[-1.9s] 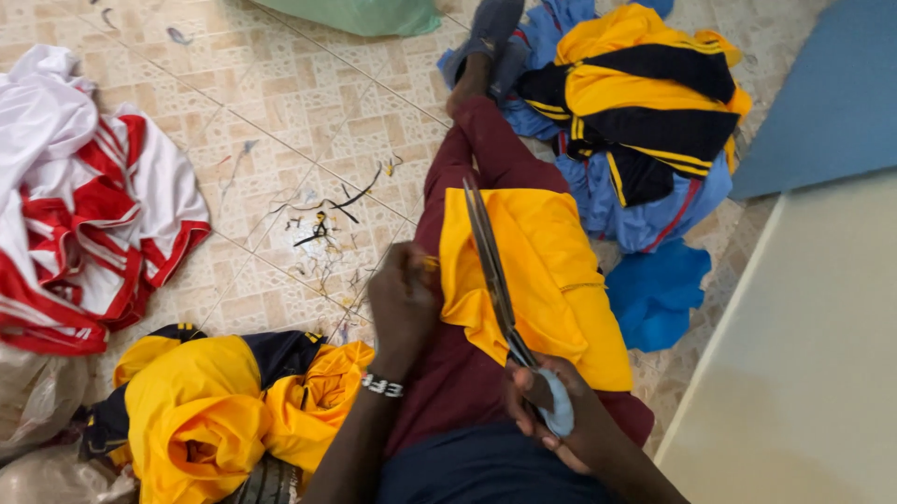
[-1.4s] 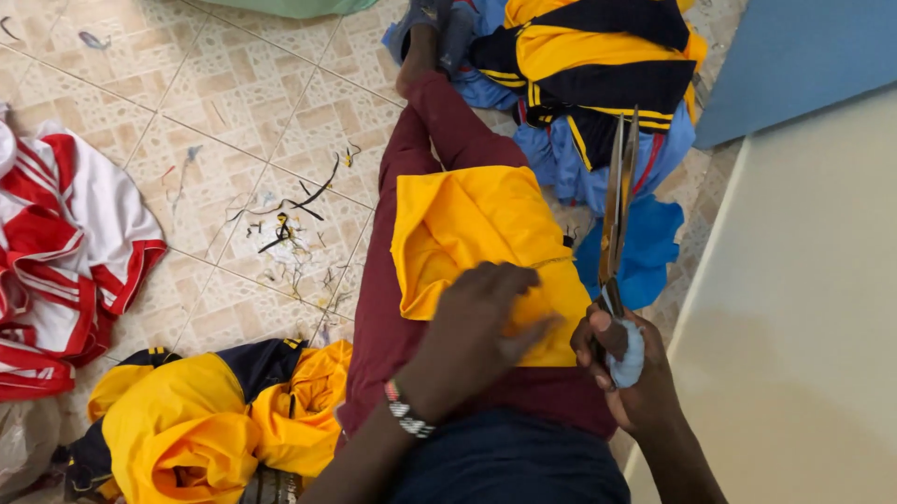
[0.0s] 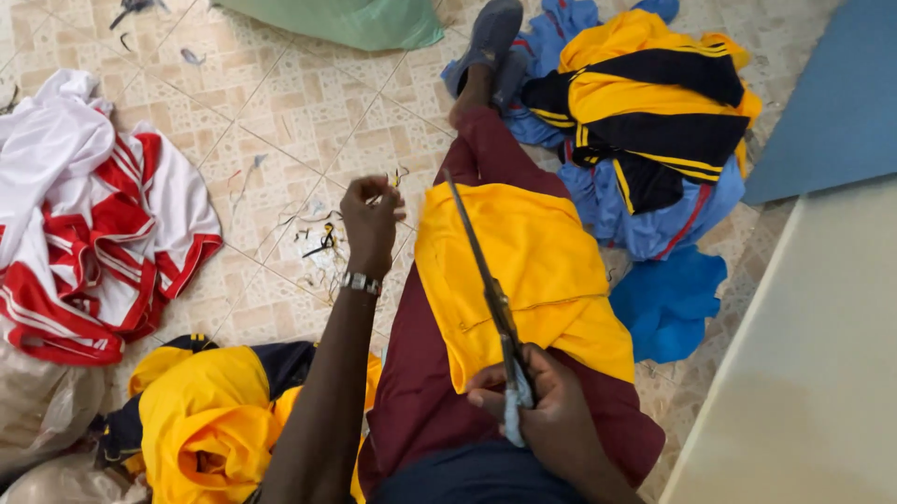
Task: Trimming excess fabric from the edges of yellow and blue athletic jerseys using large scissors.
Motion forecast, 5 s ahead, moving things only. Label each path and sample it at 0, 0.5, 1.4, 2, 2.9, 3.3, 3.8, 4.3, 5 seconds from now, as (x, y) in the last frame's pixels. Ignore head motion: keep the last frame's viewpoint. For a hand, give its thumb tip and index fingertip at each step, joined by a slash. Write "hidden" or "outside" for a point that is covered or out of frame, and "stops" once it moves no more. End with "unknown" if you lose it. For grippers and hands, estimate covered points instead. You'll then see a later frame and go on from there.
large scissors with cloth-wrapped handle: (499, 308) (541, 296) (604, 275) (630, 273) (608, 298) (662, 251) (767, 184) (841, 208) (612, 287)
yellow jersey with navy sleeves: (521, 280) (503, 281) (514, 289) (532, 279) (523, 325) (539, 336) (582, 270) (549, 222) (521, 305)
left hand: (389, 189)/(385, 182) (450, 317)/(424, 323) (560, 446)/(575, 419) (482, 233)/(491, 236) (575, 433)/(589, 431) (509, 271)/(497, 249) (460, 119)/(464, 133) (496, 336)/(494, 338) (381, 282)/(380, 287)
right hand: (472, 393)/(494, 379) (512, 378)/(539, 376) (564, 352)/(577, 356) (590, 331)/(604, 340) (577, 351)/(578, 342) (602, 298)/(620, 311) (675, 259)/(697, 259) (734, 286)/(754, 299) (580, 352)/(631, 351)

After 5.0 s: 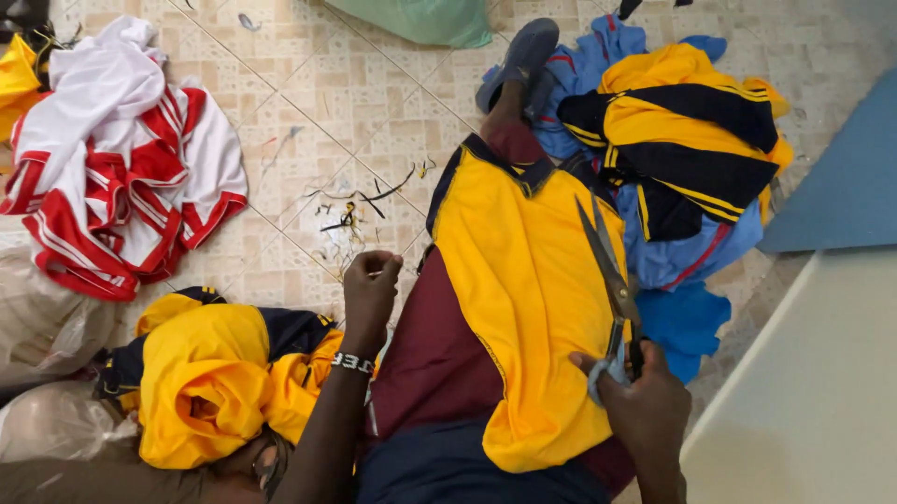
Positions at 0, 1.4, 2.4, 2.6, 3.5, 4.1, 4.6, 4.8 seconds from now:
large scissors with cloth-wrapped handle: (618, 294) (602, 270) (544, 240) (538, 240) (540, 244) (552, 309) (552, 299) (552, 298)
yellow jersey with navy sleeves: (530, 294) (531, 209) (543, 216) (542, 215) (534, 217) (528, 210) (537, 214) (531, 218)
left hand: (399, 253)/(396, 257) (418, 216)/(410, 217) (484, 223)/(488, 225) (487, 221)/(497, 215) (474, 214)/(475, 219) (367, 247)/(367, 217) (461, 219)/(445, 220) (479, 237)/(453, 247)
right hand: (577, 350)/(626, 358) (562, 324)/(580, 324) (523, 299)/(548, 307) (509, 301)/(538, 301) (530, 305)/(542, 308) (538, 374)/(563, 376) (533, 345)/(548, 355) (532, 344)/(546, 355)

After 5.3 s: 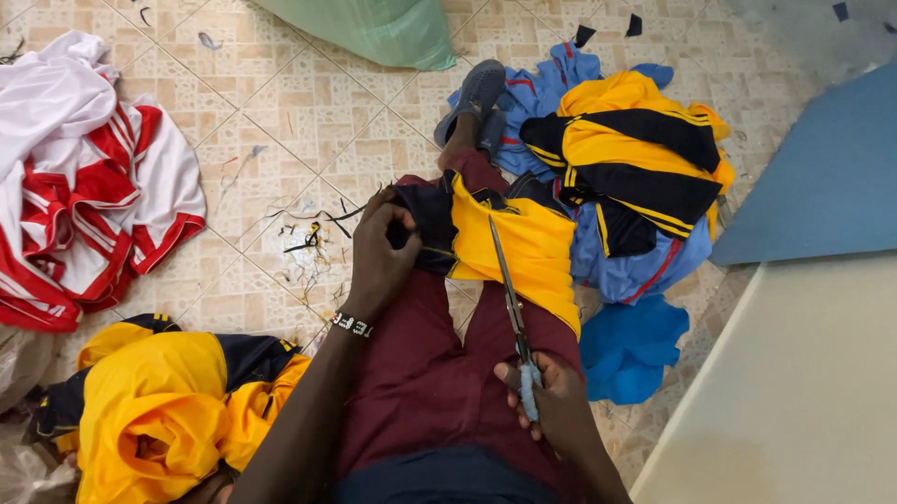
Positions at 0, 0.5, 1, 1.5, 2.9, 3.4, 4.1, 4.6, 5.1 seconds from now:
large scissors with cloth-wrapped handle: (514, 315) (512, 305) (511, 306) (503, 340) (476, 384) (468, 379) (465, 369) (505, 355) (495, 355)
yellow jersey with navy sleeves: (499, 241) (491, 241) (509, 245) (489, 261) (495, 259) (491, 257) (489, 260) (492, 256) (501, 260)
left hand: (413, 239)/(410, 229) (411, 244)/(389, 243) (457, 266)/(468, 207) (374, 277)/(375, 250) (393, 286)/(401, 285) (394, 285)/(402, 285) (381, 283)/(391, 278) (328, 274)/(327, 237) (405, 275)/(416, 272)
right hand: (497, 366)/(510, 377) (495, 356)/(514, 369) (492, 352)/(511, 366) (518, 427)/(526, 421) (534, 428)/(516, 450) (515, 425)/(508, 445) (511, 417)/(497, 441) (552, 419)/(530, 433) (534, 398)/(514, 432)

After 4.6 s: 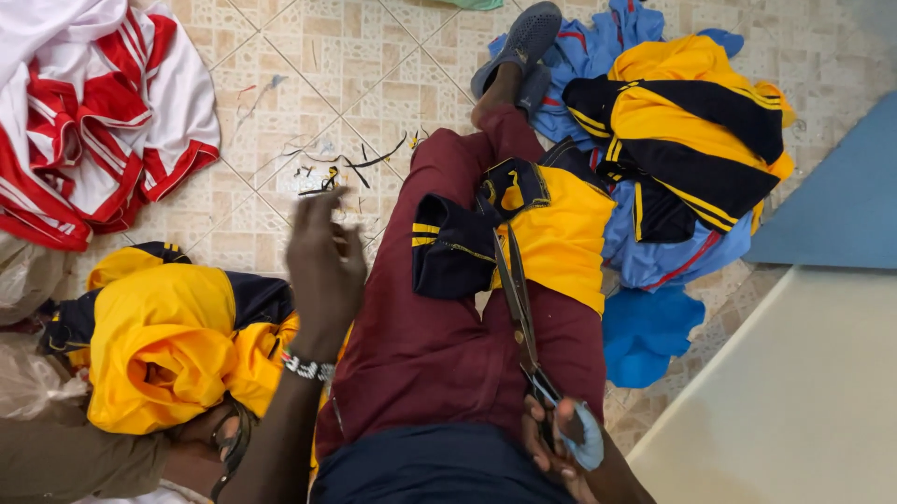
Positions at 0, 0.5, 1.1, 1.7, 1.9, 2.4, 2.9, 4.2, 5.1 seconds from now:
large scissors with cloth-wrapped handle: (524, 336) (519, 340) (497, 352) (483, 335) (492, 322) (526, 324) (507, 288) (556, 217) (483, 190)
yellow jersey with navy sleeves: (533, 235) (539, 238) (541, 233) (539, 233) (540, 233) (537, 233) (541, 233) (549, 245) (530, 238)
left hand: (351, 233)/(353, 193) (432, 242)/(444, 240) (435, 236)/(442, 232) (440, 243)/(445, 238) (426, 237)/(433, 231) (307, 222)/(284, 215) (472, 267)/(462, 255) (466, 283)/(486, 240) (406, 257)/(414, 232)
right hand: (564, 407)/(540, 418) (557, 392)/(529, 420) (553, 395)/(525, 437) (541, 376)/(510, 405) (537, 378)/(508, 403) (540, 386)/(519, 400) (501, 344)/(500, 354) (497, 274)/(514, 278) (442, 253)/(461, 255)

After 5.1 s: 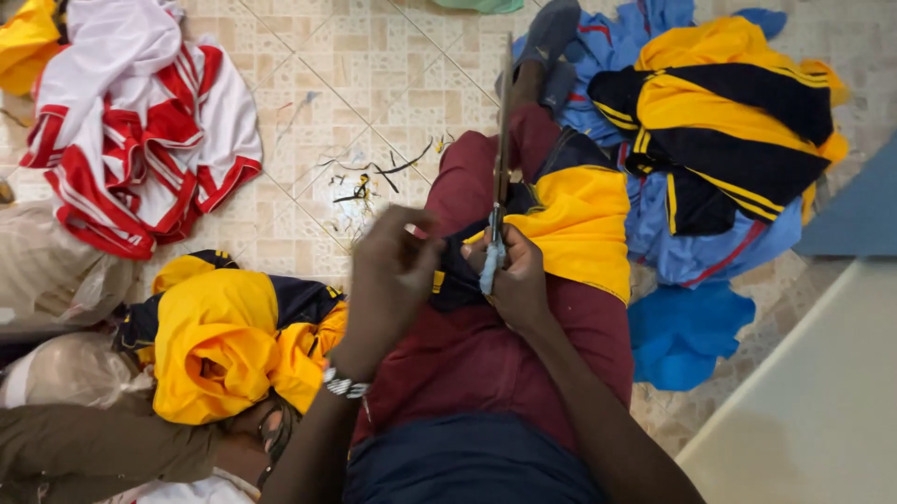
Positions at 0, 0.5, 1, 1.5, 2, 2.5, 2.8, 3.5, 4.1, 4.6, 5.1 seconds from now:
large scissors with cloth-wrapped handle: (500, 182) (507, 178) (506, 180) (534, 255) (486, 346) (477, 346) (526, 305) (521, 308) (511, 190) (504, 206) (500, 208)
yellow jersey with navy sleeves: (549, 227) (553, 229) (548, 229) (538, 239) (529, 239) (533, 242) (532, 246) (539, 241) (549, 238) (550, 228) (554, 226)
left hand: (426, 246)/(432, 222) (444, 262)/(456, 244) (418, 242)/(423, 239) (400, 241)/(403, 238) (400, 246)/(400, 246) (413, 250)/(414, 255) (361, 249)/(341, 237) (416, 253)/(423, 256) (436, 259)/(436, 257) (453, 239)/(454, 227) (454, 230)/(450, 233)
right hand: (463, 245)/(481, 246) (468, 237)/(487, 242) (466, 238)/(485, 245) (523, 325)/(531, 319) (553, 387)/(537, 426) (532, 383)/(520, 426) (507, 384)/(533, 379) (503, 378)/(524, 383) (473, 248)/(503, 262) (476, 261)/(499, 274) (485, 254)/(495, 267)

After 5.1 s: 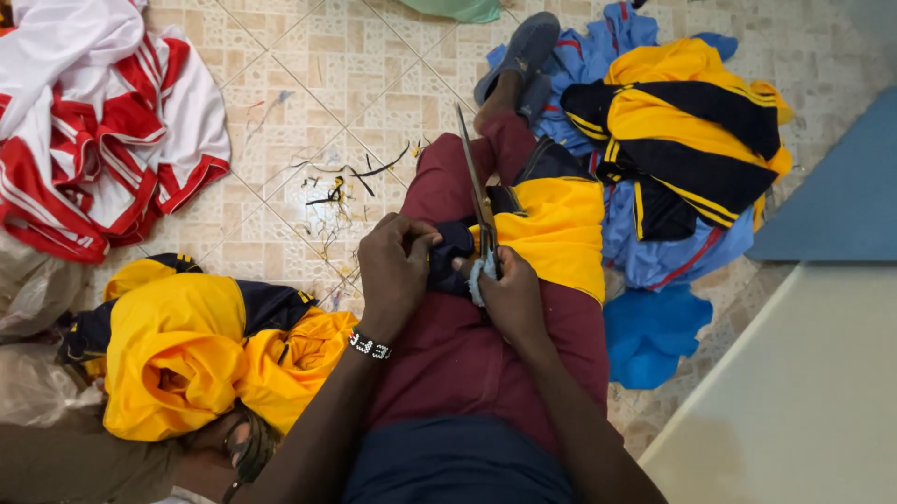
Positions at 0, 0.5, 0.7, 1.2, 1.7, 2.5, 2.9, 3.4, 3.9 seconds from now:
large scissors with cloth-wrapped handle: (484, 213) (490, 219) (488, 223) (486, 218) (502, 313) (485, 347) (483, 348) (475, 345) (486, 335)
yellow jersey with navy sleeves: (535, 231) (539, 233) (538, 234) (534, 235) (526, 237) (526, 238) (526, 238) (527, 237) (515, 246)
left hand: (438, 234)/(434, 236) (432, 214)/(425, 217) (429, 211)/(422, 211) (432, 217)/(425, 214) (423, 254)/(426, 235) (402, 245)/(410, 241) (412, 245)/(414, 245) (405, 246)/(410, 245) (421, 242)/(411, 243)
right hand: (468, 258)/(478, 271) (481, 261)/(478, 273) (471, 261)/(475, 275) (468, 263)/(479, 279) (559, 370)/(520, 395) (535, 391)/(522, 423) (536, 391)/(520, 426) (534, 376)/(518, 419) (559, 352)/(524, 380)

